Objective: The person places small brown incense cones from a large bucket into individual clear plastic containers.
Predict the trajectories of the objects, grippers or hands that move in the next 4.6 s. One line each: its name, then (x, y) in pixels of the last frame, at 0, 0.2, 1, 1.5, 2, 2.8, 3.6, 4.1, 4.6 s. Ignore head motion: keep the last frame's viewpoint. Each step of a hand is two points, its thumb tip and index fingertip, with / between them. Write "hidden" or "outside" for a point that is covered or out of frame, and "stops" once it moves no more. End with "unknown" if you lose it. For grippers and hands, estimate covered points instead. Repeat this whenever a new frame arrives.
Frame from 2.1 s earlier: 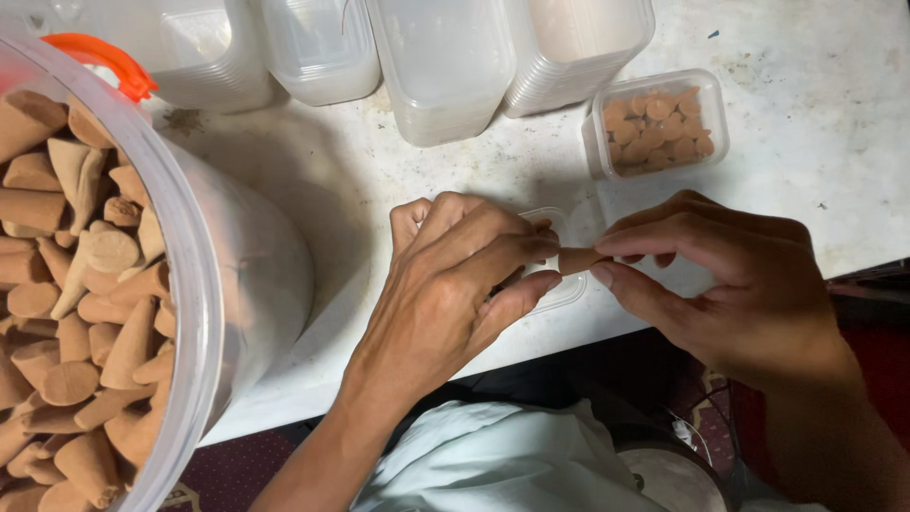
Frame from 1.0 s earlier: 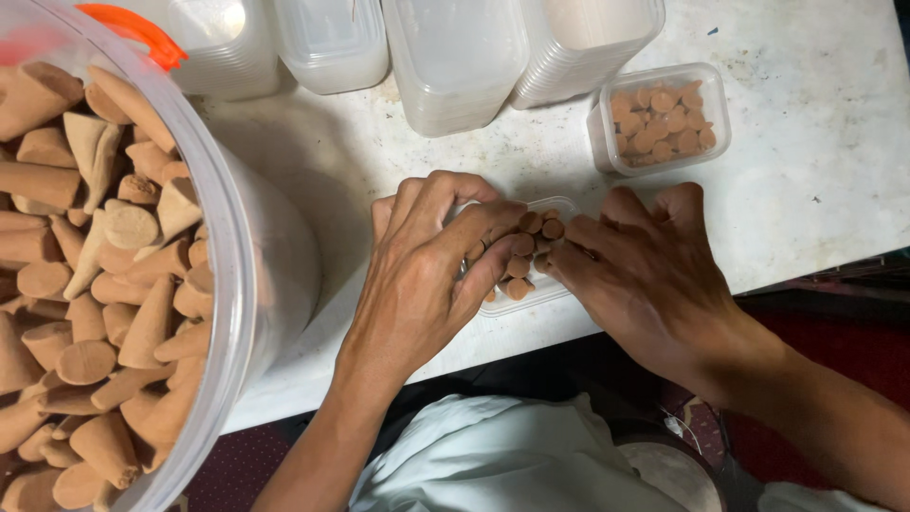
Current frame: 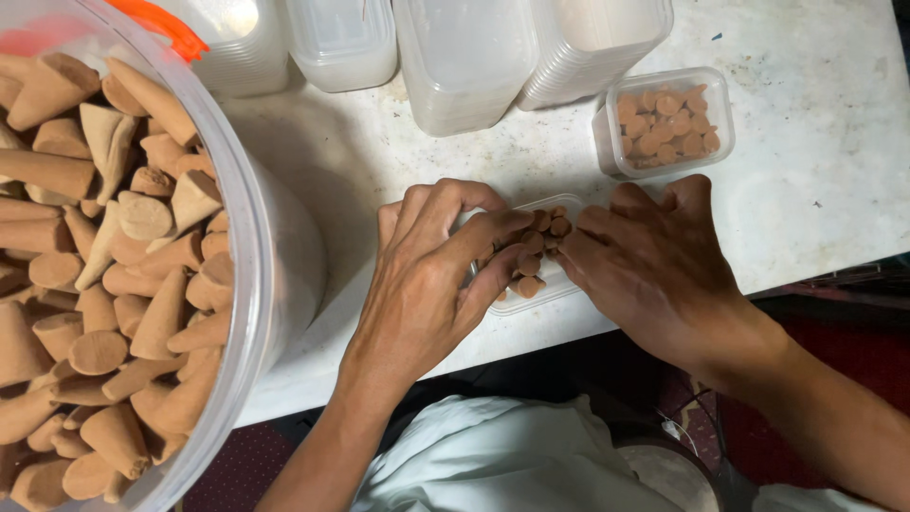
small clear plastic container: (526, 255) (523, 254) (484, 291) (484, 291) (484, 291) (484, 291) (533, 247) (523, 246) (524, 247)
brown incense cone: hidden hidden hidden hidden hidden (365, 295) (614, 241) (610, 241) (598, 247)
right hand: (580, 248)/(593, 273) (566, 246)/(575, 257) (158, 467)/(138, 448) outside (15, 320)/(58, 300) (415, 339)/(352, 256) (603, 260)/(609, 217) (605, 258)/(617, 224) (596, 253)/(605, 232)

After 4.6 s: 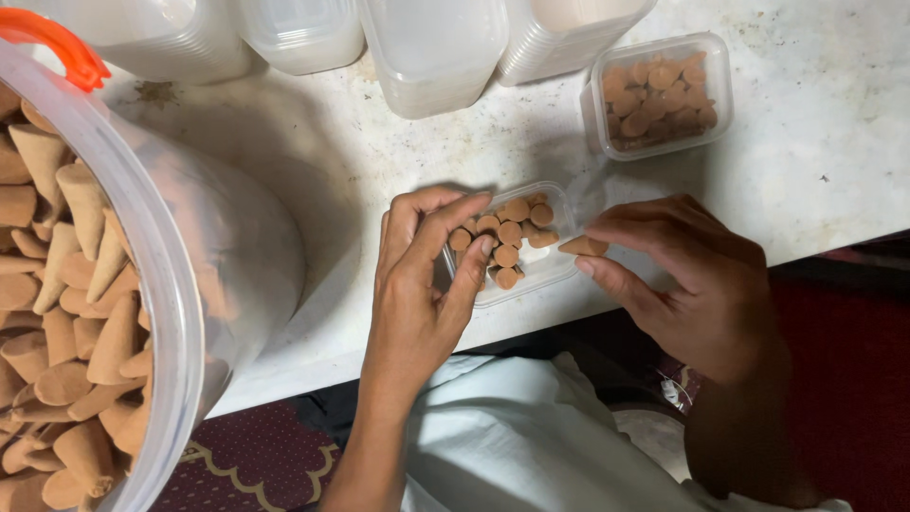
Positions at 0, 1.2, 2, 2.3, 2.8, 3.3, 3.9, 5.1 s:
brown incense cone: (583, 247) (558, 248) hidden hidden hidden hidden hidden hidden
brown incense cone: hidden hidden hidden hidden (13, 377) (506, 290) (538, 254) (518, 264)
left hand: (482, 241)/(487, 198) (467, 258)/(466, 211) unknown
right hand: (581, 254)/(590, 233) (563, 265)/(567, 237) outside (36, 412)/(63, 396) (14, 429)/outside (501, 318)/(496, 292) (554, 283)/(543, 259) (545, 252)/(545, 288)

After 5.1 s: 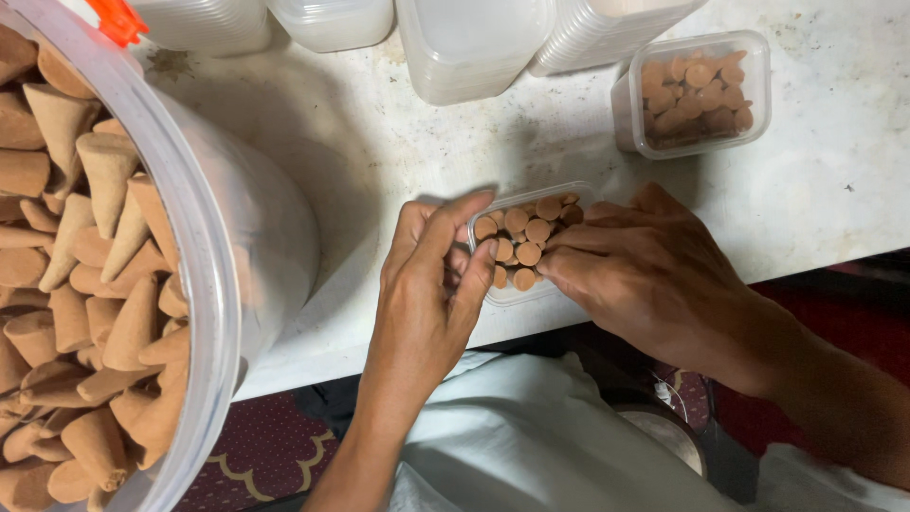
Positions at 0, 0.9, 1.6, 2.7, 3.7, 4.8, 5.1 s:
small clear plastic container: (532, 242) (537, 241) (541, 241) (545, 239) (552, 221) stops
brown incense cone: hidden hidden hidden hidden hidden (118, 332) outside
left hand: (489, 245)/(495, 197) (495, 247)/(490, 190) (483, 255)/(480, 204) (483, 265)/(485, 213) unknown
right hand: (574, 251)/(573, 288) (607, 264)/(564, 275) (592, 274)/(570, 264) (592, 267)/(588, 267) (96, 478)/(24, 446) (112, 338)/(158, 312) outside

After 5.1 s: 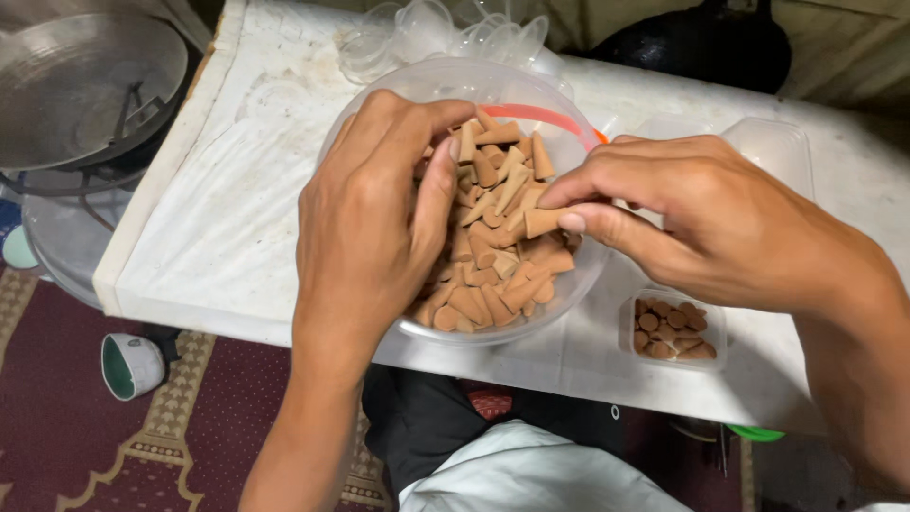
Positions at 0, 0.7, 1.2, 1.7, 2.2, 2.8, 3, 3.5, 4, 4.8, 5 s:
small clear plastic container: (673, 329) (673, 329) (673, 329) (673, 329) (672, 339) (677, 337) (679, 337) (690, 330) (703, 325) stops
brown incense cone: (547, 222) (769, 347) (745, 344) (705, 341) (696, 344) (698, 343) (700, 342) (718, 346) (736, 342) (745, 327) (721, 341)
left hand: (444, 142)/(463, 112) (771, 347)/(791, 329) (761, 330)/(761, 310) (673, 297)/(675, 270) (666, 308)/(666, 283) (666, 309)/(672, 289) (667, 310)/(673, 290) (669, 306)/(671, 276) (719, 328)/(729, 310) (682, 290)/(686, 267) (673, 297)/(677, 273)
right hand: (568, 224)/(539, 214) (783, 348)/(791, 330) (767, 354)/(765, 338) (718, 354)/(708, 341) (707, 358)/(703, 349) (710, 358)/(702, 352) (710, 358)/(703, 353) (745, 358)/(737, 341) (761, 353)/(762, 340) (749, 341)/(762, 319) (717, 354)/(727, 331)

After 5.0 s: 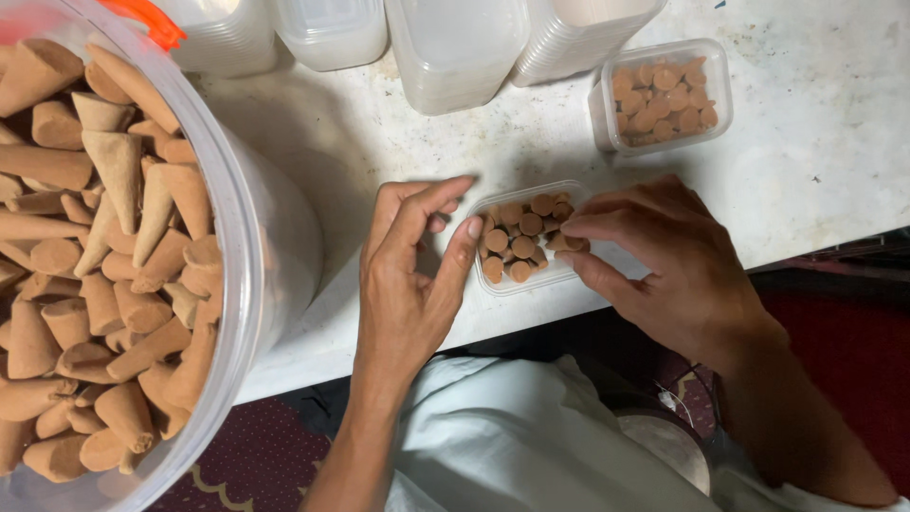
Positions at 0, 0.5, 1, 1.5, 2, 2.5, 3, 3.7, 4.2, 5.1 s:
brown incense cone: hidden hidden hidden hidden hidden hidden outside (592, 260) (552, 250) (554, 249)
left hand: (473, 225)/(472, 184) (478, 226)/(478, 186) (484, 227)/(483, 189) (484, 234)/(487, 194) outside/(244, 495) outside outside (532, 296)/(563, 259) (527, 274)/(526, 223) (506, 237)/(498, 185)
right hand: (567, 257)/(567, 230) (558, 258)/(561, 227) (557, 246)/(560, 237) (573, 241)/(572, 231) (478, 260)/(385, 270) (147, 177)/(190, 246) (112, 332)/(121, 279) (612, 275)/(611, 249) (566, 275)/(567, 256) (608, 223)/(608, 190)

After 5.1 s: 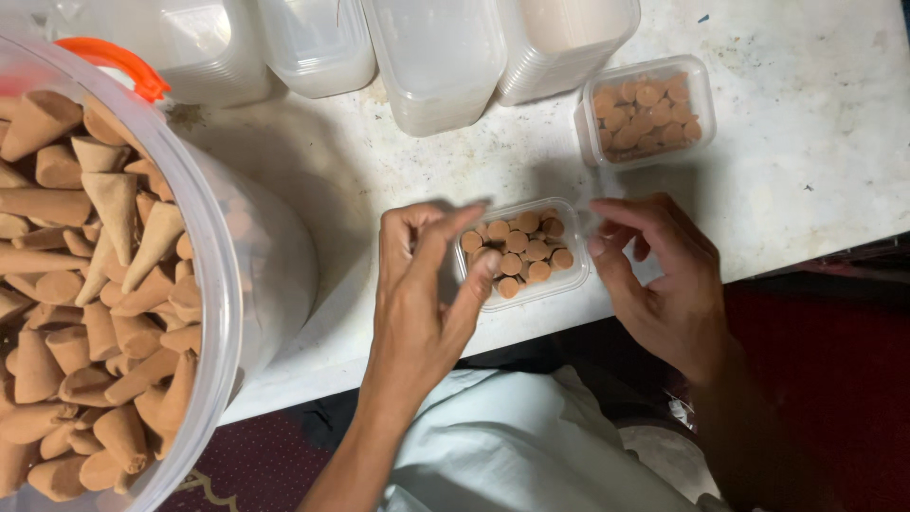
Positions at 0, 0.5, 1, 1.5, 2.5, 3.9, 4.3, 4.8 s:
small clear plastic container: (520, 253) (482, 261) (447, 275) (459, 262) (462, 262) (335, 368) (335, 368) hidden
left hand: (492, 260)/(484, 208) (479, 248)/(457, 216) (434, 257)/(377, 196) (474, 307)/(472, 272) (489, 325)/(482, 281) outside outside (445, 359)/(422, 346)
right hand: (596, 241)/(594, 209) (510, 271)/(531, 204) (513, 261)/(535, 195) (509, 291)/(492, 274) (505, 293)/(513, 272) (4, 448)/(12, 399) outside (514, 309)/(489, 229)

